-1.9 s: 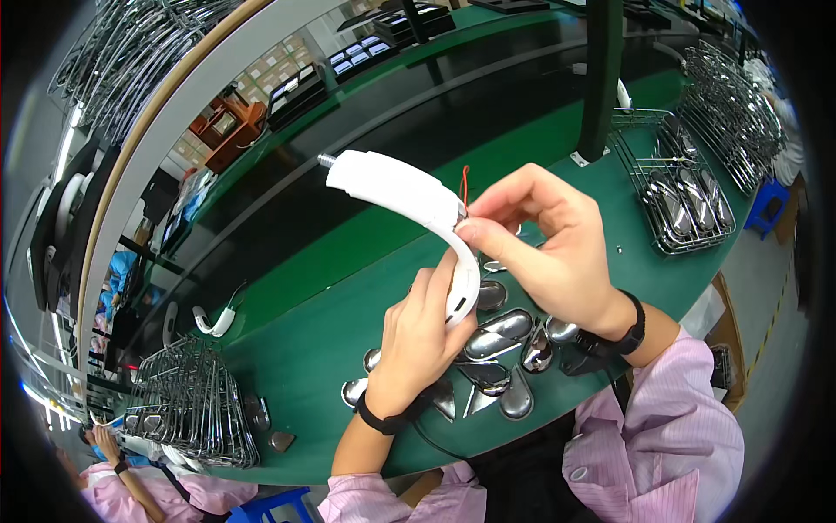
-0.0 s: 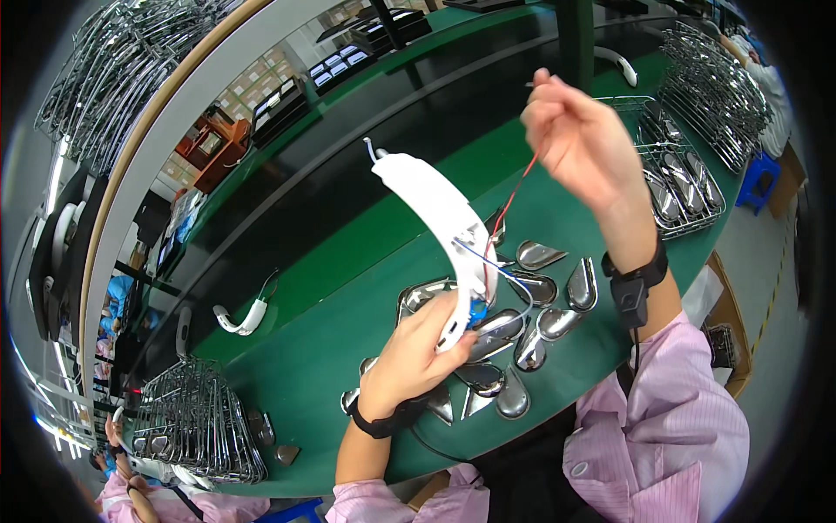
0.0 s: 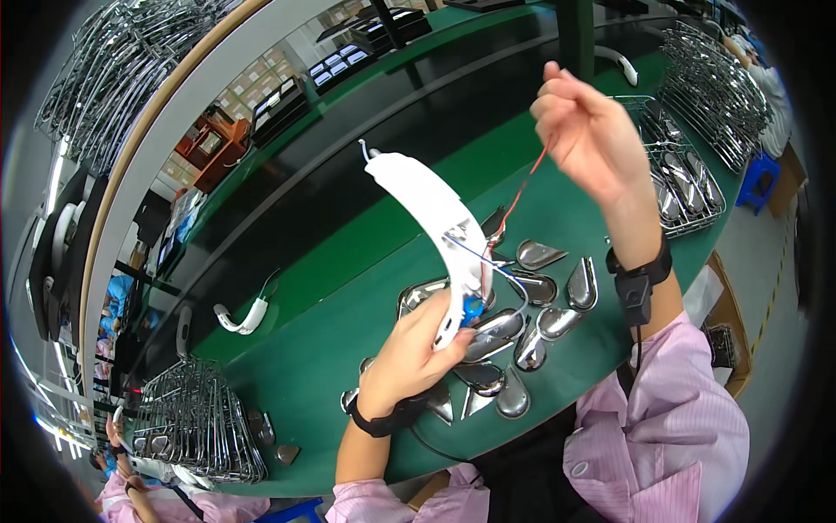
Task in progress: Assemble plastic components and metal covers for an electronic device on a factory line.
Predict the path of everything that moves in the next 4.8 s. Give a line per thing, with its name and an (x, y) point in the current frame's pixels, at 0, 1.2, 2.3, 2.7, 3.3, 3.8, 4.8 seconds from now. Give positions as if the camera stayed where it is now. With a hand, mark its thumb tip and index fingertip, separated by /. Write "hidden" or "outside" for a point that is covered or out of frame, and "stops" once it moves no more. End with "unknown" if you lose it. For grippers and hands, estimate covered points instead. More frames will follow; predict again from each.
white curved plastic housing: (441, 225) (419, 223) (409, 216) (399, 217) (396, 214) (399, 219) (452, 238)
left hand: (467, 329)/(467, 301) (462, 335)/(454, 288) (460, 327)/(445, 276) (448, 318)/(443, 276) (455, 321)/(440, 274) (455, 322)/(440, 274) (466, 353)/(474, 321)
right hand: (567, 71)/(549, 68) (473, 229)/(493, 235) (481, 215)/(483, 212) (449, 221)/(458, 210) (455, 219)/(459, 205) (462, 216)/(467, 206) (494, 115)/(460, 206)

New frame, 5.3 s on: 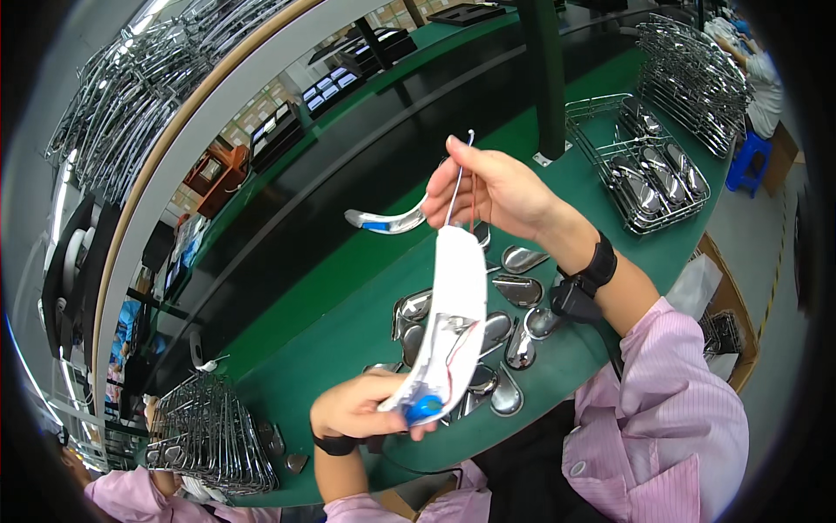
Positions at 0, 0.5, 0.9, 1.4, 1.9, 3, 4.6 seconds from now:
white curved plastic housing: (453, 320) (318, 275) (309, 262) (475, 115) stops
white curved plastic housing: (392, 224) (392, 224) (392, 224) (455, 163) (158, 371) (276, 301) (320, 270)
chrome teardrop cover: (522, 259) (522, 259) (525, 255) (539, 222) (536, 219) (366, 318) (368, 345)
left hand: (397, 428)/(441, 393) (295, 297)/(311, 304) (321, 266)/(295, 241) (421, 199)/(420, 187) (315, 276)/(307, 246) (371, 286)/(344, 261) (322, 310)/(408, 287)
right hand: (457, 133)/(436, 193) (497, 212)/(496, 198) (532, 265)/(521, 248) (550, 252)/(546, 221) (548, 227)/(551, 211) (400, 336)/(382, 291) (393, 331)/(390, 320)

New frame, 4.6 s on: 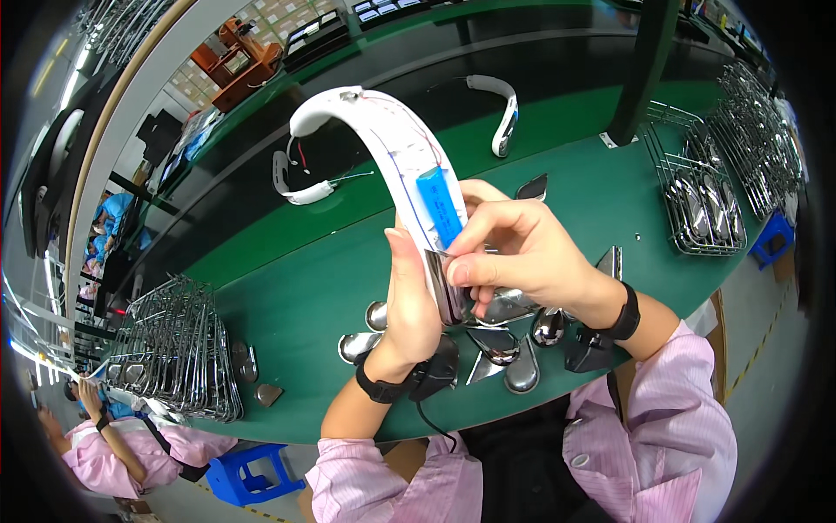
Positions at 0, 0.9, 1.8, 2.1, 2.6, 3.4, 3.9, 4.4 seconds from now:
white curved plastic housing: (405, 163) (294, 198) (508, 102) stops
white curved plastic housing: (295, 192) (295, 192) (403, 145) (427, 136) (359, 113) (319, 205) (309, 199) (348, 191)
chrome teardrop cover: (448, 290) (300, 265) hidden hidden hidden hidden hidden hidden
chrome teardrop cover: (532, 191) (534, 198) (589, 216) (593, 204) (604, 171) (438, 257) (435, 252) (481, 235)
left hand: (363, 226)/(474, 223) (316, 235)/(309, 222) (373, 159)/(367, 150) (409, 168)/(399, 150) (362, 132)/(361, 133) (379, 222)/(374, 181) (402, 217)/(365, 184) (444, 217)/(389, 163)
right hand: (455, 274)/(449, 258) (548, 198)/(526, 182) (603, 224)/(579, 203) (602, 223)/(597, 192) (611, 198)/(613, 165) (444, 286)/(430, 221) (441, 288)/(421, 210) (515, 218)/(480, 210)

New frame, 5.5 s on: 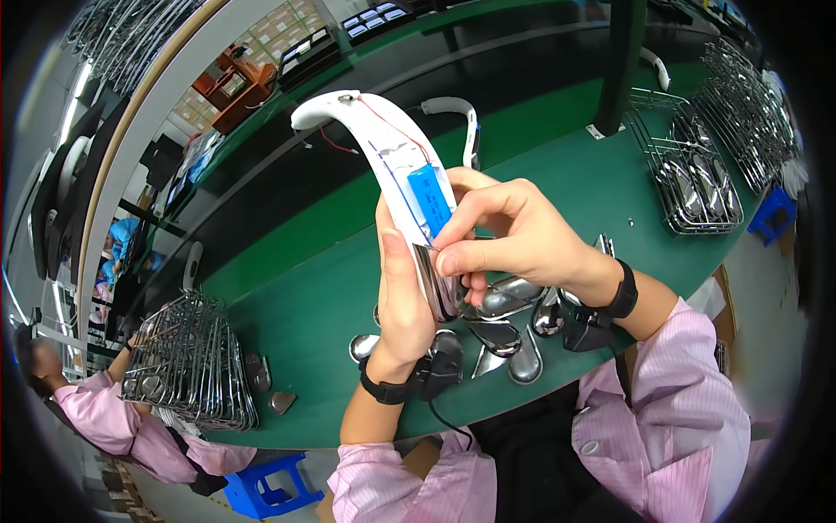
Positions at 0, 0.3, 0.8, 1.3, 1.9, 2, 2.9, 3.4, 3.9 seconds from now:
white curved plastic housing: (398, 160) (401, 164) (313, 187) (303, 195) (402, 162) stops
chrome teardrop cover: (440, 284) (443, 280) (291, 274) hidden hidden hidden hidden hidden hidden
metal wire rack with chrome covers: (683, 162) (683, 162) (683, 162) (682, 161) (734, 91) (751, 101) (503, 192) (464, 196) (483, 200)
left hand: (362, 228)/(436, 194) (365, 225)/(433, 193) (311, 233)/(306, 214) (305, 215)/(288, 204) (344, 221)/(335, 175) (394, 251)/(384, 188) (399, 228)/(446, 212) (370, 223)/(396, 204) (390, 224)/(424, 210)
right hand: (444, 263)/(436, 251) (434, 257)/(435, 255) (633, 176)/(633, 134) (715, 181)/(737, 188) (772, 147)/(768, 142) (788, 153)/(784, 146) (598, 151)/(554, 132) (561, 221)/(542, 196) (564, 227)/(540, 202)

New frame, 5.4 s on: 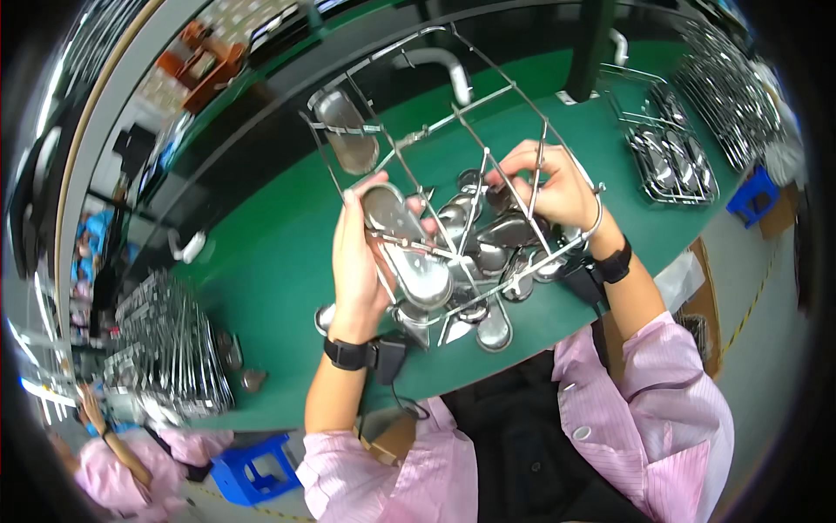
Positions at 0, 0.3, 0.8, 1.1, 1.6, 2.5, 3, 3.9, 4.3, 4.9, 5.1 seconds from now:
white curved plastic housing: (189, 248) (189, 248) (189, 248) (189, 248) (189, 248) (189, 248) (189, 248) (189, 248) (281, 129) (327, 145) (325, 150)
chrome teardrop cover: (502, 199) (513, 210) (525, 142) (525, 114) (543, 104) (559, 88) (528, 122) (567, 135) (566, 122) (383, 173) (392, 183)
metal wire rack with chrome covers: (444, 177) (401, 311) (290, 513) outside (390, 501) (414, 465) (379, 503) hidden hidden hidden hidden
left hand: (348, 198)/(387, 179) (273, 297)/(311, 260) outside outside outside/(399, 518) (403, 485)/(394, 494) (332, 492)/(330, 472) (258, 173)/(268, 161) (268, 173)/(257, 170) (303, 162)/(373, 133) (328, 161)/(363, 138)
right hand: (509, 194)/(492, 183) (512, 185)/(492, 179) (531, 136)/(527, 125) (532, 108)/(528, 99) (550, 102)/(546, 92) (552, 76)/(543, 64) (528, 138)/(524, 120) (582, 124)/(556, 118) (572, 124)/(560, 104) (404, 202)/(399, 144) (399, 210)/(391, 154)

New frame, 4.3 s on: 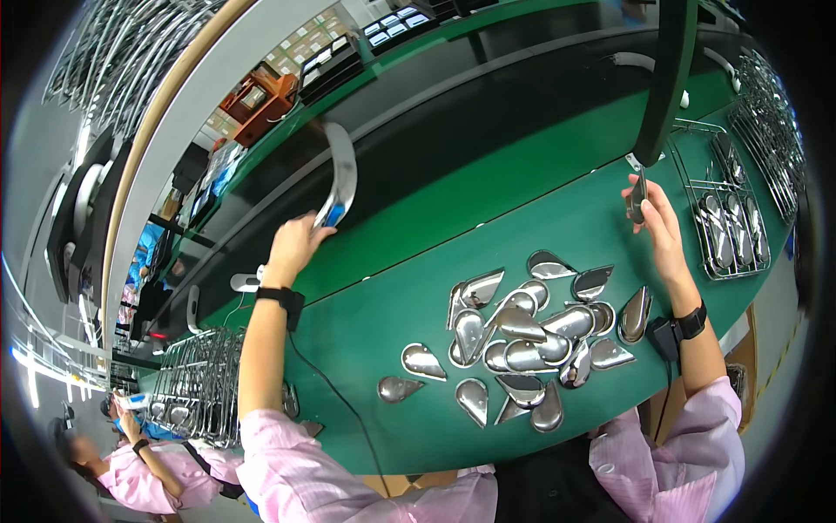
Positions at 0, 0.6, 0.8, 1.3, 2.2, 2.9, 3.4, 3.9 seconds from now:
white curved plastic housing: (341, 183) (403, 254) (400, 255) (390, 262) (403, 272) (384, 287) (400, 250) (449, 232)
chrome teardrop cover: (637, 199) (464, 294) (471, 299) (472, 297) (489, 318) (492, 331) (463, 326) (481, 347)
left hand: (330, 231)/(317, 226) (377, 273)/(453, 244) (405, 276)/(440, 242) (442, 281)/(419, 240) (473, 322)/(424, 231) (472, 347)/(410, 243) (393, 294)/(441, 251) (407, 296)/(507, 292)
right hand: (644, 204)/(632, 177) (482, 321)/(482, 266) (476, 324)/(472, 272) (475, 336)/(479, 270) (479, 344)/(492, 340) (481, 368)/(496, 326) (486, 325)/(532, 316) (489, 338)/(482, 326)

